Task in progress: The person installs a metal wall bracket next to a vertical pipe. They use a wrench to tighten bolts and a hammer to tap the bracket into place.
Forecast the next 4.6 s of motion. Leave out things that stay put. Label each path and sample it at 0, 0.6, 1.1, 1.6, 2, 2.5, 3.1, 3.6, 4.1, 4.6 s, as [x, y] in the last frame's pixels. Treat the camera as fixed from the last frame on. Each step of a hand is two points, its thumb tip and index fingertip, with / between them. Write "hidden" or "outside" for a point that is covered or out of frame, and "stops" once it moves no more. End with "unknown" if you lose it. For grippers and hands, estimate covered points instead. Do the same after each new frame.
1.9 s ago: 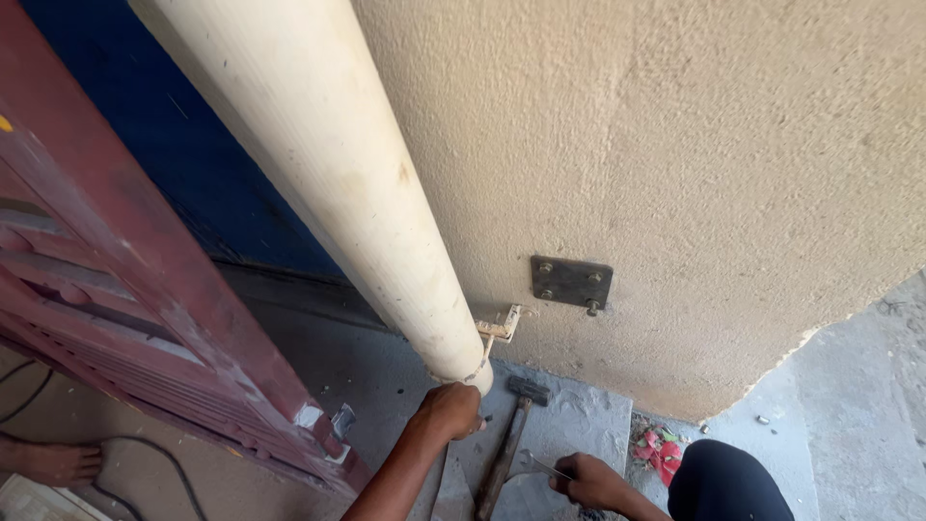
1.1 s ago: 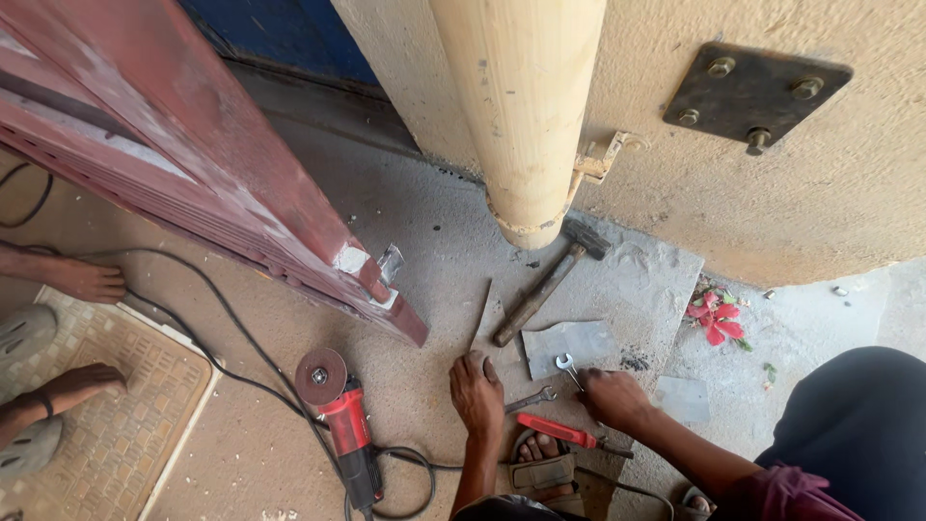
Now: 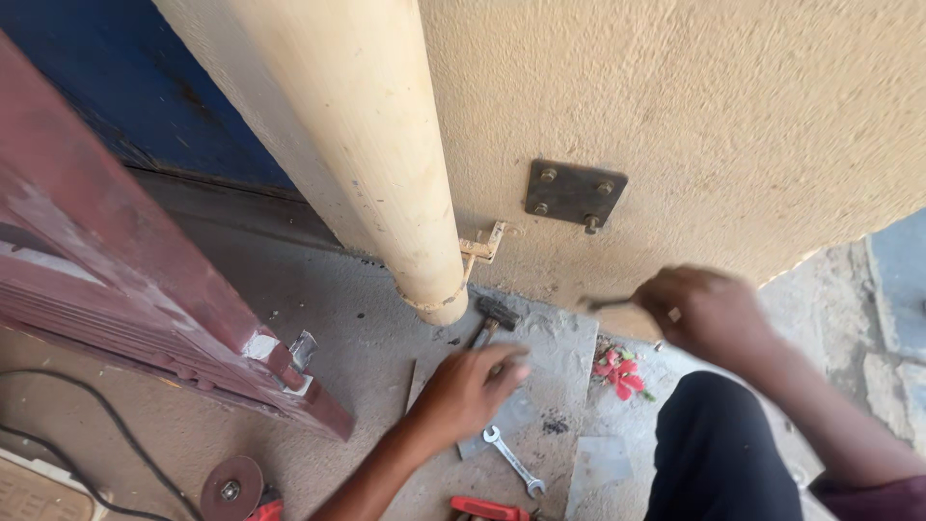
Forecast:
dark steel wrench: [616, 302] [612, 223] [616, 227] [621, 225] [620, 225] [616, 225] [622, 229] [618, 230] stops
left hand: [516, 371]/[514, 356] [583, 239]/[592, 233] [583, 241]/[588, 232] [584, 234]/[592, 229] [584, 233]/[590, 228] [583, 237]/[588, 228] [583, 240]/[584, 232] stops
right hand: [649, 309]/[646, 304] [633, 216]/[648, 214] [636, 226]/[653, 220] [640, 225]/[653, 221] [640, 225]/[658, 224] [644, 225]/[649, 221] [647, 235]/[649, 223] [649, 236]/[647, 226] [647, 239]/[641, 228] [637, 236]/[638, 232]

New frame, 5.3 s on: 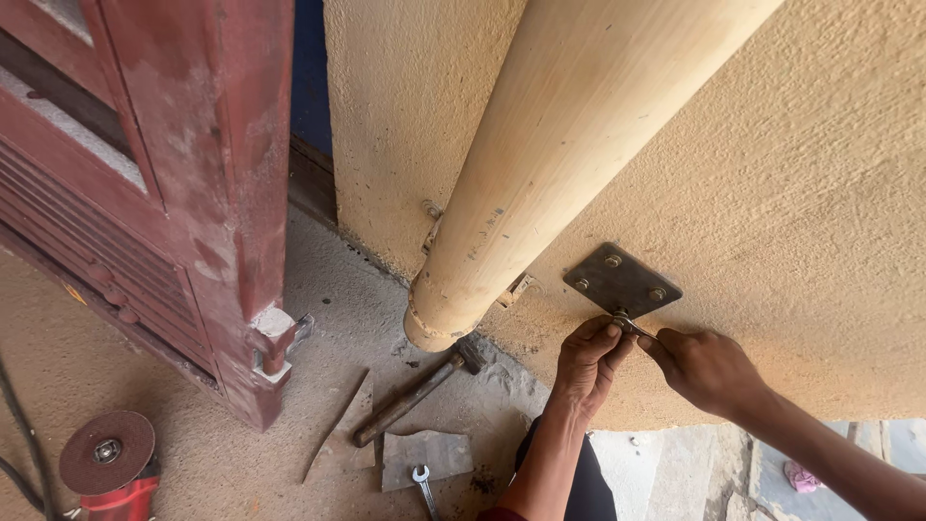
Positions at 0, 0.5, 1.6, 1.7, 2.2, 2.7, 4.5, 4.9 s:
left hand: [616, 329]/[617, 321] [615, 330]/[620, 323] [609, 333]/[611, 320] [607, 331]/[609, 320] [615, 335]/[613, 326] [610, 328]/[612, 323] [642, 341]/[638, 336] [651, 328]/[633, 328]
right hand: [647, 345]/[669, 358] [643, 340]/[668, 362] [626, 346]/[658, 385] [621, 345]/[659, 385] [629, 353]/[642, 372] [625, 356]/[651, 386] unknown

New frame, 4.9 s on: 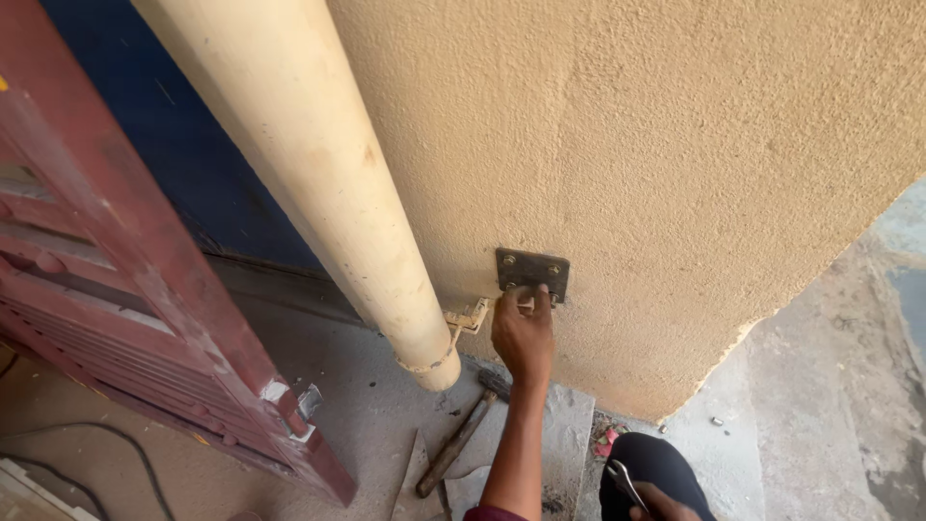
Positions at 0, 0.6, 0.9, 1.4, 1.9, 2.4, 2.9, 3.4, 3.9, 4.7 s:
dark steel wrench: hidden [541, 273] [544, 263] [549, 265] [552, 269] [567, 289] [563, 291] [591, 280] [564, 265] [587, 304]
left hand: [548, 291]/[540, 297] [538, 280]/[537, 279] [535, 277]/[536, 277] [537, 275]/[537, 281] [539, 272]/[536, 283] [538, 274]/[531, 279] [538, 274]/[527, 283] [541, 278]/[533, 281] stops

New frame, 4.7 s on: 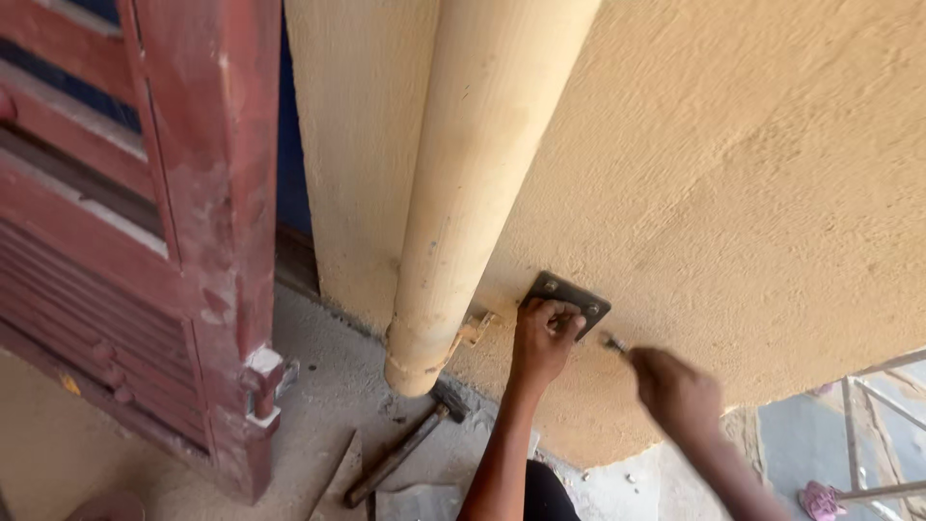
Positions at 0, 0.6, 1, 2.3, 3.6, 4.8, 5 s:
dark steel wrench: [622, 350] [589, 302] [631, 354] [602, 300] [614, 320] stops
right hand: [626, 350]/[630, 349] [609, 301]/[620, 297] [634, 352]/[632, 343] [616, 298]/[637, 289] [627, 323]/[653, 328] [622, 319]/[640, 349] [620, 322]/[638, 350]

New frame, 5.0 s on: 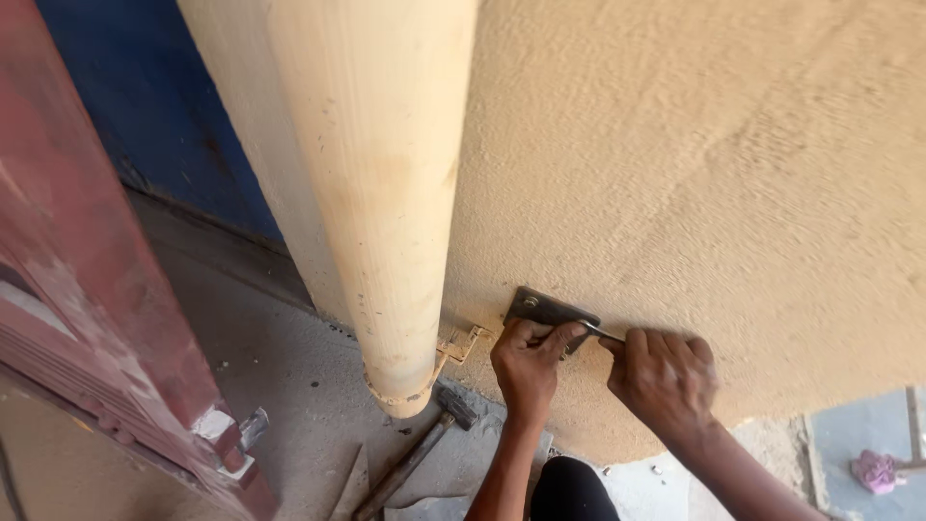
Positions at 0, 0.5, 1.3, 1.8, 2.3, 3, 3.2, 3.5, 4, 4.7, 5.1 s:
dark steel wrench: [609, 336] [615, 345] [618, 373] [534, 298] [543, 303] [554, 311] [559, 302] [561, 301] [526, 299] [569, 312] [561, 311]
left hand: [579, 328]/[560, 339] [581, 331]/[573, 333] [541, 330]/[538, 318] [534, 312]/[534, 303] [533, 313]/[534, 306] [519, 310]/[524, 318] [521, 305]/[520, 317] [521, 300]/[522, 314] [532, 310]/[527, 304] [537, 305]/[524, 325] [533, 301]/[527, 317]
right hand: [615, 334]/[636, 365] [622, 336]/[637, 366] [627, 381]/[638, 367] [549, 283]/[566, 287] [519, 271]/[525, 268] [568, 301]/[586, 296] [566, 311]/[589, 322] [587, 312]/[592, 306] [544, 286]/[544, 279] [584, 313]/[592, 316] [574, 319]/[580, 313]

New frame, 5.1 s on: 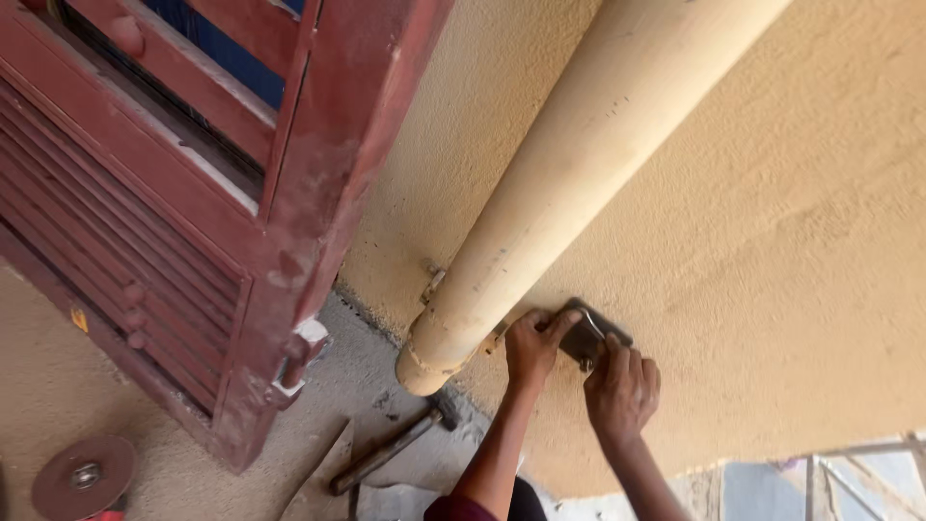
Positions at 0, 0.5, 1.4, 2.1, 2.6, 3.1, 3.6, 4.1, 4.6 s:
dark steel wrench: [596, 329] [599, 309] hidden [597, 322] [598, 326] [601, 327] [627, 328] [573, 309] [585, 307]
left hand: [577, 313]/[559, 329] [574, 328]/[567, 325] [573, 336]/[564, 316] [574, 314]/[546, 334] [572, 328]/[555, 341] [572, 321]/[559, 328] [578, 334]/[562, 328] [572, 332]/[558, 332] [569, 326]/[550, 329]
right hand: [607, 337]/[611, 333] [633, 306]/[622, 304] [587, 318]/[578, 293] [605, 320]/[625, 330] [614, 334]/[635, 338] [623, 334]/[631, 355] [642, 332]/[650, 336] [590, 293]/[591, 293] [592, 287]/[588, 290]

